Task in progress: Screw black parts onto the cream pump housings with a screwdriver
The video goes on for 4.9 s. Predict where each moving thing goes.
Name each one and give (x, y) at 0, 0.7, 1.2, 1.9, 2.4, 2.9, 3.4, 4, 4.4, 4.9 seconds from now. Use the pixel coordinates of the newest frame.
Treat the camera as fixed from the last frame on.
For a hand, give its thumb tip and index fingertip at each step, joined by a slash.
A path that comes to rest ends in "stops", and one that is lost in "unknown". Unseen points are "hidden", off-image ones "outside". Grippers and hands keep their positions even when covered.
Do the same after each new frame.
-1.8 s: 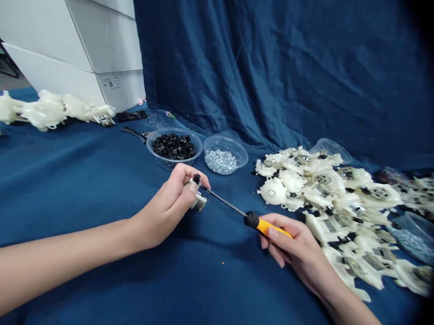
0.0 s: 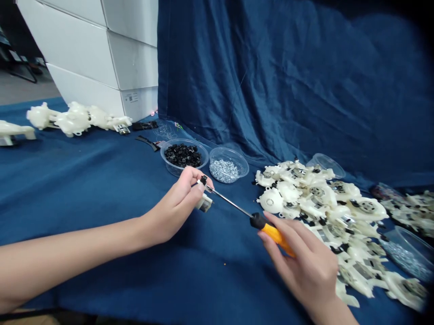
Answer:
orange-handled screwdriver: (259, 222) (259, 224) (263, 211) (277, 227) (277, 227) (277, 227) (277, 227) (255, 212) (254, 229) (255, 227)
cream pump housing with motor: (202, 198) (202, 198) (202, 195) (200, 215) (198, 216) (198, 216) (198, 219) (209, 207) (204, 205) (206, 204)
left hand: (205, 183)/(209, 186) (203, 184)/(209, 186) (212, 187)/(207, 174) (215, 192)/(216, 201) (210, 201)/(216, 209) (211, 200)/(215, 198) (213, 200)/(218, 201) (213, 188)/(224, 198) (212, 186)/(217, 193) (213, 187)/(215, 190)
right hand: (264, 232)/(264, 218) (267, 232)/(263, 218) (265, 217)/(260, 217) (222, 209)/(221, 204) (224, 208)/(220, 215) (220, 216)/(224, 218) (223, 214)/(224, 219) (261, 222)/(261, 213) (262, 238)/(255, 223) (263, 237)/(257, 220)

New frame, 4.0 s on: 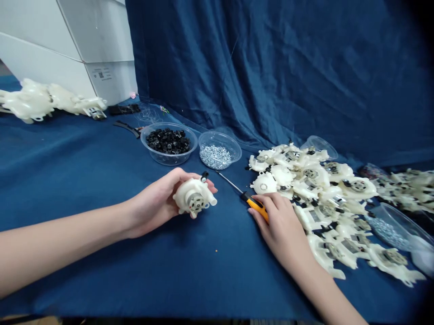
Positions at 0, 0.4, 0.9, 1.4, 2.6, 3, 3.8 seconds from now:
orange-handled screwdriver: (247, 199) (244, 216) (245, 214) (246, 215) (257, 221) (250, 208) (252, 213)
cream pump housing with motor: (195, 196) (190, 194) (192, 193) (192, 193) (190, 195) (194, 198) (179, 214)
left hand: (198, 175)/(212, 186) (198, 173)/(204, 181) (199, 175)/(202, 178) (199, 174)/(202, 178) (210, 196)/(202, 181) (206, 177)/(211, 185) (200, 189)/(204, 199)
right hand: (252, 208)/(253, 199) (253, 224)/(246, 210) (254, 223)/(247, 207) (256, 225)/(247, 209) (261, 221)/(255, 220) (249, 211)/(254, 206) (208, 204)/(203, 206)

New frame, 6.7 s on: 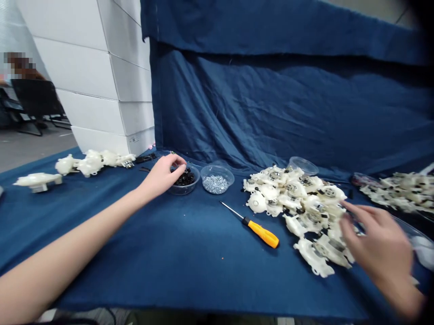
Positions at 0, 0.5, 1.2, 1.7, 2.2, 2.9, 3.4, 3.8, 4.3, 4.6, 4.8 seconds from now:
cream pump housing with motor: (38, 181) (38, 181) (38, 181) (38, 181) (38, 181) (38, 181) (38, 181) (38, 181) (42, 182) (37, 167) (75, 179)
small black plastic part: hidden hidden (188, 168) (192, 159) (196, 161) (201, 199) (202, 215) (202, 222) (205, 216) (207, 214) (209, 211)
left hand: (187, 165)/(186, 167) (181, 180)/(183, 177) (186, 170)/(187, 170) (193, 161)/(200, 161) (196, 165)/(199, 160) (207, 201)/(205, 201) (205, 220)/(200, 210) (209, 232)/(205, 215) (64, 173)/(49, 177) (45, 166)/(54, 168) unknown
right hand: (344, 214)/(342, 199) (213, 177)/(214, 173) (212, 181)/(216, 180) (211, 176)/(215, 177) (218, 173)/(216, 172) (231, 187)/(233, 188) (204, 215)/(204, 216) (202, 223)/(202, 223) (203, 221)/(202, 223) (203, 220)/(203, 221) (210, 208)/(209, 211)

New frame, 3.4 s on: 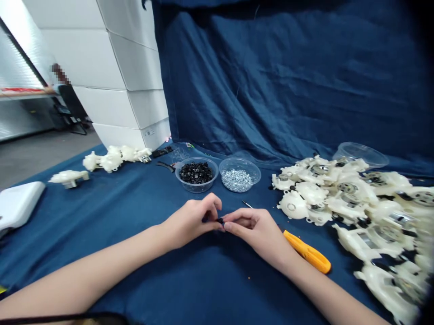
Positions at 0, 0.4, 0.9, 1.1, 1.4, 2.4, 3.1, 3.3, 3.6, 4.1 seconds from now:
cream pump housing with motor: (69, 178) (69, 178) (66, 179) (58, 165) (90, 176) (218, 220) (208, 235) (209, 232) (209, 230) (217, 233)
small black plastic part: (220, 221) (221, 230) (225, 223) (227, 220) (229, 216) (233, 208) (226, 220) (226, 218) stops
left hand: (225, 228)/(218, 214) (230, 245)/(225, 221) (77, 171)/(66, 175) (55, 165)/(66, 167) unknown
right hand: (223, 225)/(223, 223) (221, 232)/(221, 231) (222, 228)/(221, 229) (222, 227)/(222, 228) (230, 215)/(229, 216) (236, 207)/(236, 209) (233, 227)/(230, 227) (229, 225)/(228, 225) (231, 218)/(231, 218) (232, 214)/(232, 212)

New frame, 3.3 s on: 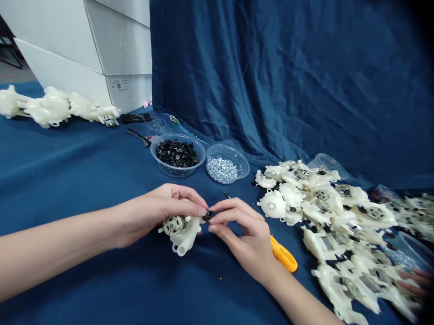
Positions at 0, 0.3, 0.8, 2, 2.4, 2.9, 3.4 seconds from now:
cream pump housing with motor: (182, 230) (183, 227) (193, 231) (192, 219) (191, 220) (176, 219) (176, 219)
small black plastic part: (208, 216) (208, 214) (211, 214) (210, 211) (211, 216) (216, 206) (212, 218)
left hand: (210, 212)/(207, 213) (211, 218)/(206, 216) (217, 210)/(210, 214) (212, 220)/(206, 210) (211, 223)/(209, 214) (200, 192)/(195, 194) (212, 223)/(211, 219)
right hand: (211, 225)/(209, 225) (214, 216)/(213, 217) (215, 212)/(214, 209) (215, 215)/(215, 208) (216, 219)/(214, 216) (220, 205)/(218, 203) (216, 217)/(214, 214)

